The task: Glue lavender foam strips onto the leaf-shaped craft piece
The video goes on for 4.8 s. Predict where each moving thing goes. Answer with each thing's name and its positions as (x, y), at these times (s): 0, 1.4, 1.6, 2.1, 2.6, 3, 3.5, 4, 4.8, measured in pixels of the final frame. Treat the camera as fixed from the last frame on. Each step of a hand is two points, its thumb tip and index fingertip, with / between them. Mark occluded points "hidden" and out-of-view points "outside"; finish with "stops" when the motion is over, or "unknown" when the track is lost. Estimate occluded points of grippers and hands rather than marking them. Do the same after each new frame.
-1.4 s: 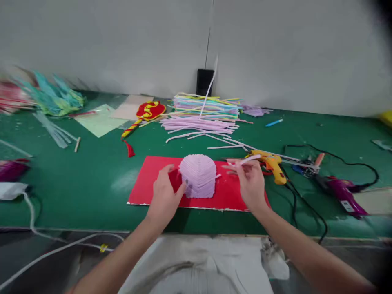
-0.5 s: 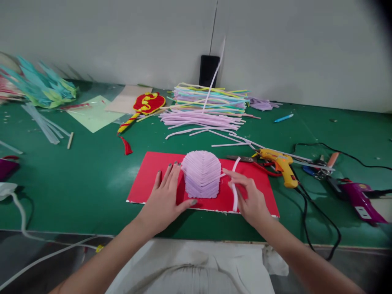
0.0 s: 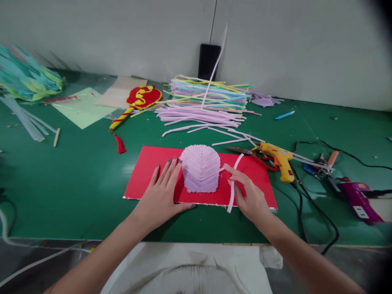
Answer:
right hand: (234, 185)/(227, 177) (224, 190)/(211, 173) (222, 190)/(210, 173) (223, 190)/(208, 176) (224, 191)/(205, 178) (233, 187)/(214, 173) (218, 174)/(211, 174) (206, 175)/(201, 178) (205, 173)/(202, 174)

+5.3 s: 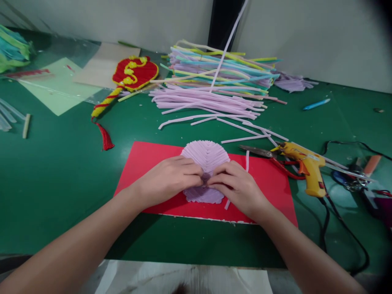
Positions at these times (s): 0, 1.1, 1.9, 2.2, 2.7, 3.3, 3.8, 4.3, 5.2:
lavender foam strip: (247, 164) (247, 164) (247, 164) (241, 185) (218, 207) (213, 206) (209, 215) (213, 210) (221, 201)
left hand: (199, 183)/(200, 186) (199, 183)/(203, 184) (199, 182)/(205, 187) (188, 158)/(193, 156) (211, 212)/(216, 204) (201, 207)/(207, 206) (205, 215)/(207, 218) (207, 251)/(210, 259) (207, 207)/(212, 206)
right hand: (211, 182)/(207, 185) (212, 183)/(207, 186) (232, 180)/(222, 177) (250, 186)/(241, 188) (228, 202)/(219, 202) (225, 205)/(216, 203) (220, 215)/(210, 216) (212, 243)/(212, 249) (218, 196)/(218, 207)

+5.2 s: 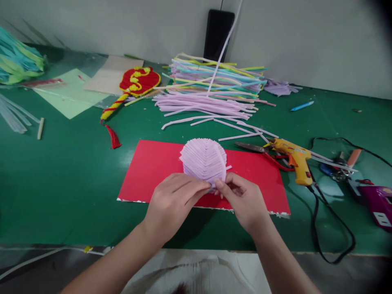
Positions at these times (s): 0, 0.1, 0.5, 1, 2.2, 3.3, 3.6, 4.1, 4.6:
lavender foam strip: (219, 185) (219, 185) (221, 186) (216, 191) (208, 195) (230, 186) (217, 190) (212, 187) (216, 199)
left hand: (207, 189)/(211, 189) (204, 191)/(207, 190) (195, 195)/(204, 195) (196, 182)/(201, 175) (206, 161)/(206, 168) (206, 174)/(205, 168) (195, 190)/(194, 193) (206, 186)/(205, 183) (213, 194)/(209, 211)
right hand: (216, 181)/(217, 193) (217, 181)/(218, 192) (216, 185)/(222, 197) (210, 191)/(219, 203) (201, 196)/(211, 209) (226, 182)/(228, 195) (212, 189)/(212, 193) (219, 177)/(216, 185) (222, 193)/(225, 195)

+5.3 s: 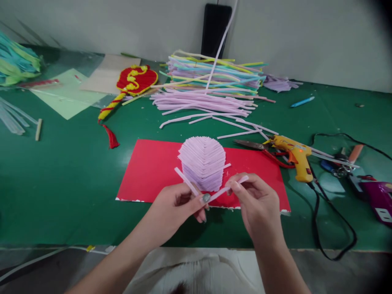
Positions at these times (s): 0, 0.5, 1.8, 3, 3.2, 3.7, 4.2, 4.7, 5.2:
lavender foam strip: (209, 199) (203, 181) (205, 177) (205, 178) (205, 178) (205, 177) (205, 177) (205, 177) (203, 179)
left hand: (207, 196)/(204, 210) (184, 177)/(181, 155) (201, 205)/(207, 177) unknown
right hand: (231, 183)/(232, 183) (220, 168)/(225, 165) (224, 167)/(225, 168) (217, 195)/(213, 176) (217, 195)/(215, 176) (217, 192)/(214, 175) (217, 191)/(214, 176) (216, 194)/(211, 175) (213, 196)/(209, 175)

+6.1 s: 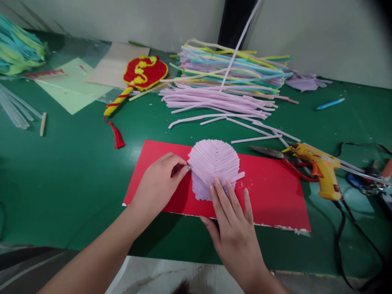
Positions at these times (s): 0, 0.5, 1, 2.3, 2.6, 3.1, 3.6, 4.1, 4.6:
left hand: (187, 165)/(186, 169) (197, 175)/(190, 173) (195, 177)/(191, 176) (191, 176)/(189, 173) (190, 176)/(190, 174) (191, 175)/(188, 169) (191, 176)/(188, 170) (205, 206)/(208, 177) (202, 217)/(209, 191)
right hand: (204, 214)/(208, 186) (205, 214)/(208, 187) (203, 214)/(208, 187) (204, 214)/(207, 187) (204, 214)/(207, 187) (204, 214)/(208, 186) (204, 214)/(208, 187) (216, 217)/(217, 192) (218, 217)/(215, 193)

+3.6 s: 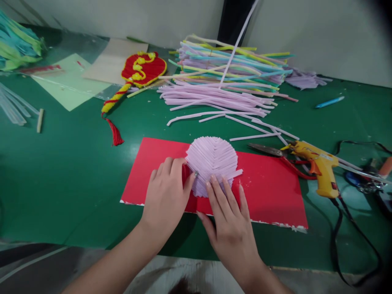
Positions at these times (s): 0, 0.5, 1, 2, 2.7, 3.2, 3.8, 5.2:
yellow hot glue gun: (319, 163) (319, 163) (319, 163) (319, 163) (319, 163) (319, 163) (319, 163) (338, 172)
left hand: (189, 173)/(186, 168) (203, 203)/(206, 174) (199, 214)/(207, 188) unknown
right hand: (202, 211)/(206, 184) (214, 214)/(214, 189) (216, 214)/(213, 191) (219, 214)/(214, 193) (217, 206)/(214, 182) (217, 206)/(214, 182) (302, 176)/(311, 162) (301, 183)/(348, 176)

